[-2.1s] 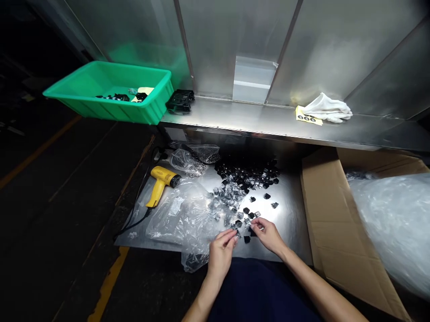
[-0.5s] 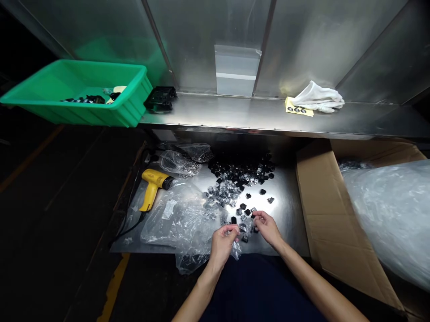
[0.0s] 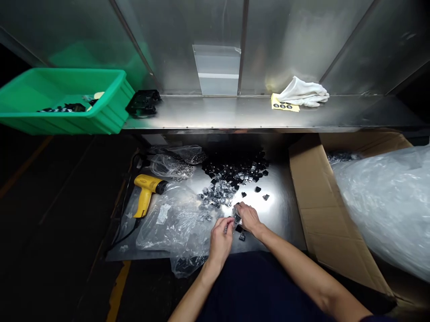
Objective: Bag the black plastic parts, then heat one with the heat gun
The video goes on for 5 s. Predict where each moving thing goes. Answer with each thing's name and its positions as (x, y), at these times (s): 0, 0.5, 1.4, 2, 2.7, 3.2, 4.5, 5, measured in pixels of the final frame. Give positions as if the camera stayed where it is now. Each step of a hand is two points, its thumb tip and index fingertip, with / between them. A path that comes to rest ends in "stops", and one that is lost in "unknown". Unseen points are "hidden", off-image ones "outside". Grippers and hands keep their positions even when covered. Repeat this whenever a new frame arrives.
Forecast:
small clear plastic bag: (229, 228) (230, 230) (233, 234) (231, 227) (231, 247) (234, 239) (230, 256) (225, 240)
small black plastic part: (237, 209) (240, 207) (238, 219) (249, 212) hidden hidden hidden hidden
small black plastic part: hidden hidden hidden hidden (234, 208) (238, 218) hidden hidden
small black plastic part: hidden hidden hidden hidden hidden hidden (235, 206) (230, 215)
right hand: (238, 216)/(235, 211) (241, 210)/(239, 207) (241, 221)/(241, 218) (250, 208)/(249, 209) (235, 210)/(237, 207) (243, 224)/(241, 211) (233, 208)/(233, 204) (233, 211)/(234, 214)

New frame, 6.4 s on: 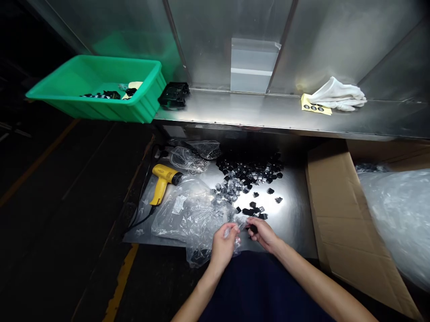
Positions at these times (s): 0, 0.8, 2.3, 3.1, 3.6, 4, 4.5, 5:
small clear plastic bag: (236, 235) (248, 224) (250, 226) (248, 241) (202, 223) hidden hidden hidden
small black plastic part: hidden (248, 193) (258, 221) (261, 234) (258, 216) hidden hidden hidden
small black plastic part: hidden hidden hidden hidden hidden (235, 220) (236, 226) (245, 228)
left hand: (238, 226)/(238, 227) (252, 216)/(248, 213) (256, 219)/(252, 220) (256, 234)/(252, 235) (207, 216)/(202, 215) (196, 201)/(176, 196) (210, 222)/(202, 210) (221, 238)/(220, 228)
right hand: (248, 220)/(247, 221) (251, 194)/(249, 195) (264, 212)/(257, 213) (257, 238)/(255, 239) (259, 214)/(256, 211) (240, 224)/(235, 219) (239, 231)/(236, 228) (242, 234)/(246, 228)

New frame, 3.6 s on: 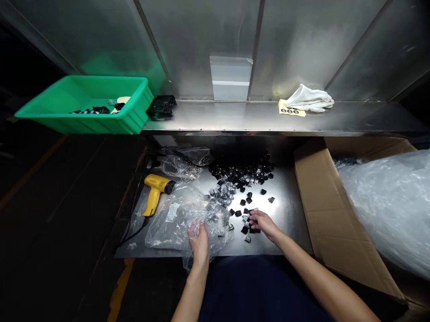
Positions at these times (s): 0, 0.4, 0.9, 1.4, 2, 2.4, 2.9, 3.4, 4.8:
large clear plastic bag: (188, 224) (181, 225) (182, 227) (177, 227) (181, 225) stops
small clear plastic bag: hidden hidden hidden (235, 235) (233, 239) (235, 238) (241, 235) (242, 238) (241, 242)
small black plastic part: hidden (230, 223) (231, 230) (240, 231) (235, 237) (238, 235) (244, 228) (243, 236) (247, 236)
left hand: (201, 221)/(195, 221) (189, 207)/(168, 205) (204, 228)/(195, 216) (215, 242)/(214, 232) (227, 225)/(236, 226) (232, 229)/(238, 229) (241, 239)/(240, 227) (239, 248)/(248, 245) (242, 240)/(243, 236)
right hand: (252, 215)/(250, 212) (235, 227)/(229, 223) (234, 234)/(231, 232) (237, 236)/(241, 230) (241, 242)/(232, 240) (240, 245)/(233, 246) (250, 226)/(248, 223) (243, 229)/(239, 233) (247, 245)/(240, 234)

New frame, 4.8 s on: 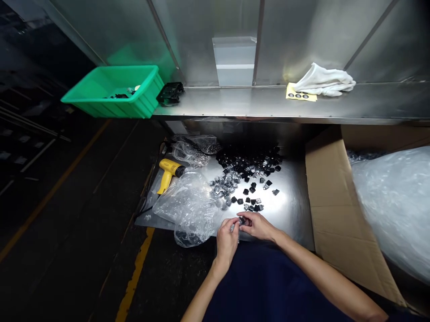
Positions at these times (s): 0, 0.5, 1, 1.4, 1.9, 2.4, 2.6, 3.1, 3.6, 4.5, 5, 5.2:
small clear plastic bag: (236, 225) (239, 229) (238, 235) (245, 226) (252, 222) (248, 218) (249, 219) (245, 217) (238, 242) (236, 221) (242, 225) (242, 220)
small black plastic part: (243, 221) (247, 220) (251, 215) (248, 219) (254, 216) (253, 215) (252, 215) (249, 212) hidden hidden hidden hidden
small black plastic part: hidden hidden hidden hidden hidden hidden hidden hidden (233, 177) (242, 205) (249, 200) (245, 202)
left hand: (237, 223)/(239, 220) (238, 221)/(236, 220) (238, 219)/(239, 217) (245, 220)/(245, 220) (250, 218)/(252, 218) (248, 215)/(249, 215) (247, 213)/(248, 214) (241, 211)/(241, 210) (241, 223)/(241, 224) (239, 205)/(239, 206) (240, 204)/(246, 210) (239, 201)/(247, 207)
right hand: (241, 228)/(237, 218) (251, 226)/(243, 218) (252, 215)/(247, 213) (248, 216)/(242, 216) (253, 205)/(245, 209) (253, 205)/(247, 210) (251, 207)/(246, 210) (248, 206)/(242, 208) (232, 180)/(235, 175) (246, 206)/(246, 207) (253, 197)/(249, 198) (249, 203)/(245, 204)

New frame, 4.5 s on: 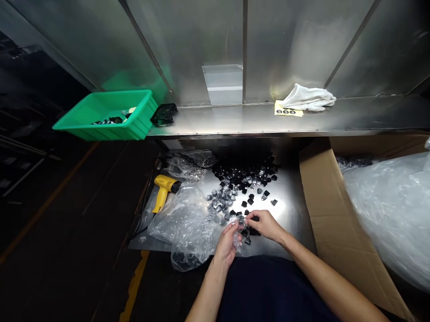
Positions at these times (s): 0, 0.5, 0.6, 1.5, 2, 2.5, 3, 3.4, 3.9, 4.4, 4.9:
small clear plastic bag: (237, 238) (243, 242) (243, 237) (235, 240) (239, 240) (241, 243) (240, 241) (244, 235) (240, 259) (239, 230) (238, 242)
small black plastic part: (242, 220) (249, 215) (245, 217) (241, 208) (242, 220) (245, 222) (260, 213) hidden hidden hidden hidden
small black plastic part: hidden hidden hidden hidden hidden hidden hidden hidden (224, 183) (241, 215) (239, 226)
left hand: (239, 221)/(239, 222) (240, 220)/(246, 225) (238, 216)/(247, 221) (233, 221)/(235, 220) (242, 224)/(238, 221) (243, 226)/(239, 224) (241, 224)/(239, 225) (243, 222)/(241, 223) (235, 234)/(240, 243) (237, 214)/(238, 211) (237, 225)/(237, 223)
right hand: (246, 222)/(246, 222) (252, 212)/(249, 213) (248, 219)/(245, 220) (242, 208)/(241, 210) (247, 223)/(246, 224) (250, 222)/(250, 220) (260, 212)/(261, 215) (255, 209)/(251, 211) (225, 185)/(224, 183) (246, 218)/(244, 217) (245, 223)/(243, 226)

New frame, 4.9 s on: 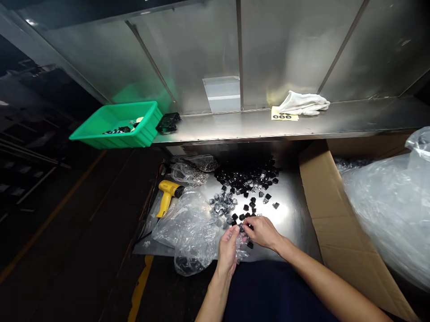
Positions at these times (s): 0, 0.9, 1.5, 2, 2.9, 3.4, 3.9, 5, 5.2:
small clear plastic bag: (241, 244) (243, 244) (240, 243) (249, 236) (242, 252) (241, 236) (239, 244) (246, 247) (245, 244)
small black plastic part: (241, 228) (244, 229) (253, 218) (269, 212) hidden hidden hidden hidden hidden
small black plastic part: hidden hidden hidden hidden (241, 203) (244, 224) (249, 230) (254, 208) (249, 215)
left hand: (239, 227)/(240, 226) (243, 230)/(239, 226) (242, 230)/(237, 226) (251, 226)/(250, 225) (240, 231)/(240, 232) (244, 226)/(244, 225) (239, 231)/(236, 233) (241, 227)/(243, 227) (238, 226)/(239, 224)
right hand: (247, 225)/(244, 228) (248, 227)/(247, 228) (252, 217)/(251, 221) (269, 212)/(267, 211) (244, 208)/(239, 199) (252, 229)/(240, 220) (257, 233)/(245, 227) (257, 208)/(254, 206) (250, 217)/(247, 215)

